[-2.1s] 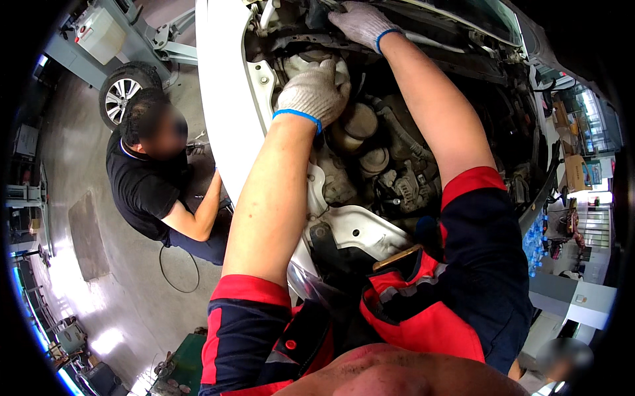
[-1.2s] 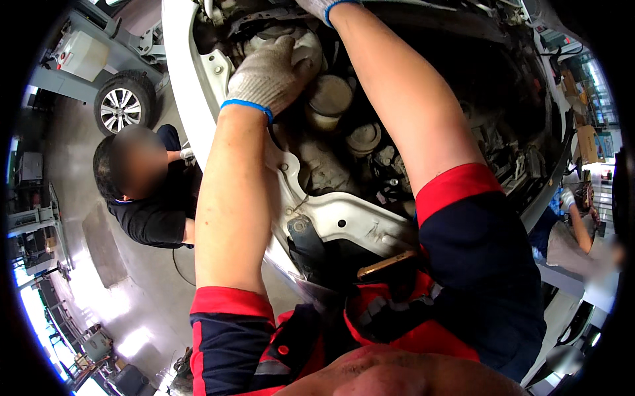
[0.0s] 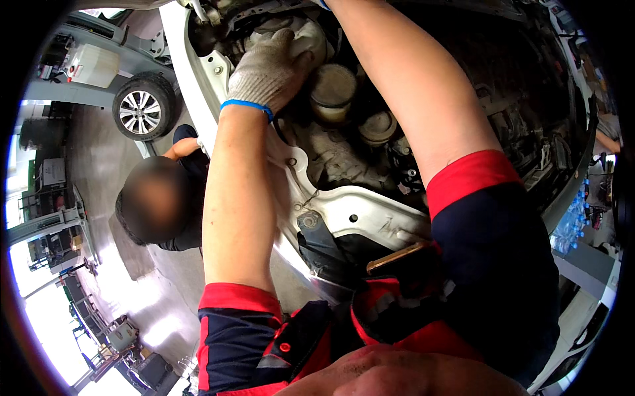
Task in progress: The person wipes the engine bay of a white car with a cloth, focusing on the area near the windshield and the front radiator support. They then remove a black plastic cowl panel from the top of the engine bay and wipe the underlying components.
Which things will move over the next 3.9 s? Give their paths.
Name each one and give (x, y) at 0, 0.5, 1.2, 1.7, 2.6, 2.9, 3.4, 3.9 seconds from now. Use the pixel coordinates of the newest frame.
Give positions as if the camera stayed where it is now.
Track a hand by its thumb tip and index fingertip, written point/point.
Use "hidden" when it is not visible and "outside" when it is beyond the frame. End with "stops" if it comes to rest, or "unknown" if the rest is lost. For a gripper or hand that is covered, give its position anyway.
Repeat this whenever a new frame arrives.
left hand: (310, 53)/(288, 37) (308, 55)/(289, 40) (305, 60)/(287, 45) (309, 65)/(291, 50) stops

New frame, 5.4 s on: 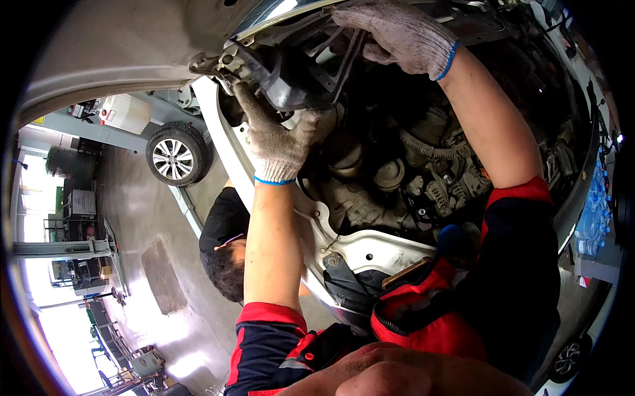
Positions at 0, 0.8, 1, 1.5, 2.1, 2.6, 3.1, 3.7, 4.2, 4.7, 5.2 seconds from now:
small black plastic corner trim: (298, 74) (271, 81) (269, 81) (269, 61) (267, 43) (278, 44) (280, 45) (269, 55) (268, 63) (264, 61) (259, 61)
left hand: (319, 109)/(244, 79) (300, 100)/(279, 100) (301, 103)/(278, 101) (307, 106)/(285, 93) (295, 104)/(278, 87) (302, 106)/(268, 91) (304, 108)/(271, 94) (305, 108)/(274, 95) (303, 109)/(280, 107) (305, 111)/(282, 114) (294, 103)/(271, 104)
right hand: (336, 13)/(335, 32) (298, 119)/(281, 73) (294, 115)/(276, 76) (292, 82)/(284, 73) (265, 59)/(261, 51) (298, 40)/(293, 30) (302, 46)/(303, 46) (276, 50)/(281, 45) (255, 56)/(265, 55) (258, 70)/(273, 54) (260, 66)/(275, 53)

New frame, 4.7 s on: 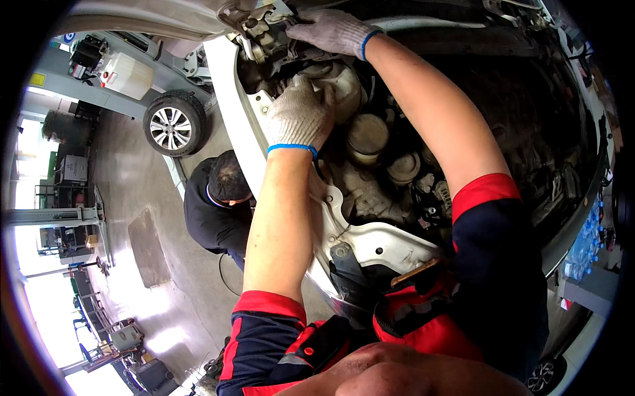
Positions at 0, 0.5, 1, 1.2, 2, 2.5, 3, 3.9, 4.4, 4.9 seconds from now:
small black plastic corner trim: (290, 30) (285, 29) (278, 36) (278, 36) (277, 35) (273, 34) (272, 26) (273, 37) stops
left hand: (330, 88)/(303, 87) (320, 76)/(293, 75) (287, 59)/(276, 51) (290, 53)/(283, 48) (282, 57)/(276, 50) (275, 50)/(274, 49) (280, 48)/(275, 49) (266, 64)/(273, 56) (276, 69)/(280, 50) (290, 72)/(283, 53)
right hand: (283, 37)/(299, 25) (285, 34)/(302, 24) (277, 37)/(295, 28) (278, 38)/(298, 29) (277, 42)/(284, 23) (272, 35)/(282, 17) (272, 33)/(288, 16) (273, 22)/(281, 14) (277, 21)/(286, 20) (277, 29)/(286, 21)

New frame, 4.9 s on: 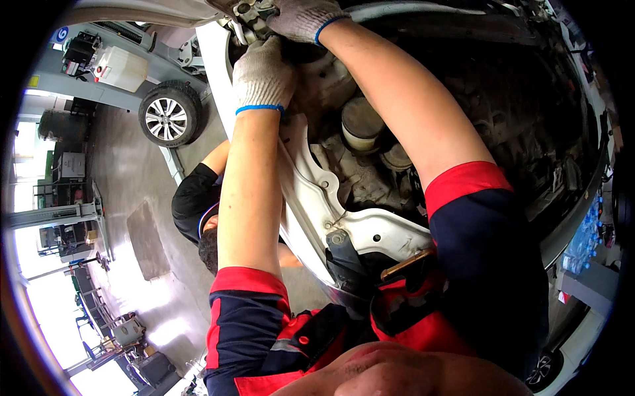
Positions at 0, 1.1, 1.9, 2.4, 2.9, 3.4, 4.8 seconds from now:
small black plastic corner trim: (268, 22) (288, 30) (278, 32) hidden hidden hidden hidden
long black vented cowl panel: hidden hidden (496, 246) (496, 246) (496, 246) (501, 201) (545, 187)
left hand: (283, 57)/(276, 38) (277, 52)/(267, 39) (328, 173)/(321, 159) (329, 153)/(310, 138) (410, 333)/(416, 310) (463, 296)/(466, 287) (481, 319)/(475, 312)
right hand: (269, 13)/(278, 6) (295, 35)/(311, 32) (304, 41)/(312, 20) (555, 245)/(565, 199) (542, 301)/(539, 292) (574, 208)/(564, 203) (605, 175)/(600, 163)

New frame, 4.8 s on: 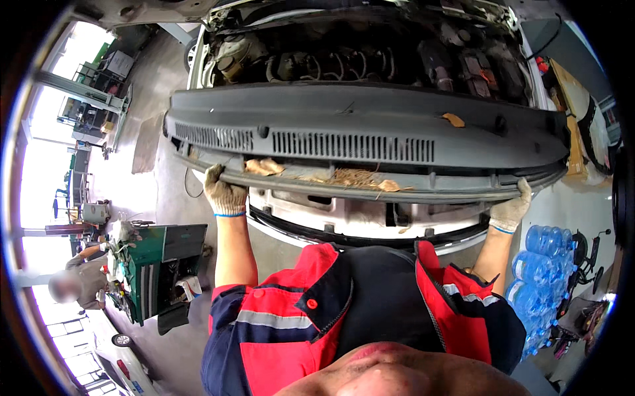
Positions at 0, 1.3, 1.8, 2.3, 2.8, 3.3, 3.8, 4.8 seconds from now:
long black vented cowl panel: (362, 137) outside outside outside (347, 46) (378, 77) (356, 75) (363, 67)
left hand: (214, 166)/(216, 161) (262, 16)/(249, 13) (245, 22)/(236, 20) (247, 31)/(237, 36) (244, 54)/(252, 50) (234, 92)/(240, 82) (213, 107)/(218, 95) (226, 88)/(232, 83)
right hand: (521, 179)/(517, 166) (533, 46)/(523, 43) (521, 46)/(510, 42) (531, 55)/(520, 49) (505, 71)/(504, 65) (483, 108)/(480, 98) (460, 98)/(455, 88) (462, 81)/(459, 72)

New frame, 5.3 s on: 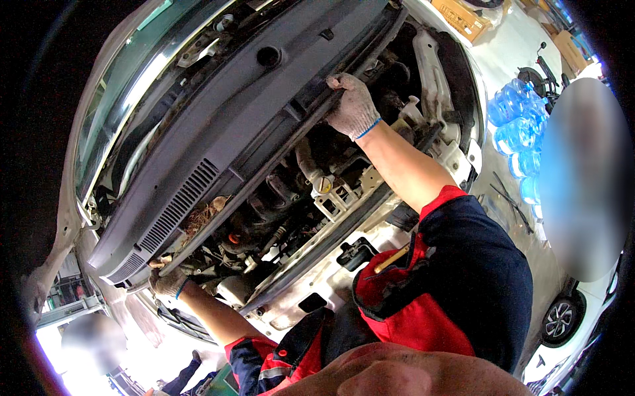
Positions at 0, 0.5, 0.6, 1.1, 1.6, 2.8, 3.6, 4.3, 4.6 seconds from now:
long black vented cowl panel: (230, 144) (216, 115) (208, 103) (190, 85) (202, 77) (195, 93) (184, 99) (180, 107) (180, 106)
left hand: (155, 258)/(158, 252) (143, 234)/(143, 224) (139, 226)/(137, 217) (127, 200)/(129, 193) (138, 186)/(139, 175) (139, 193)/(140, 181) (133, 178)/(141, 173) (137, 182)/(143, 176) (136, 179)/(145, 176)
right hand: (336, 75)/(338, 87) (322, 37)/(315, 39) (312, 30)/(307, 33) (285, 9)/(283, 13) (295, 16)/(300, 3) (286, 23)/(297, 12) (297, 9)/(300, 9) (292, 7)/(295, 8) (300, 8)/(299, 9)

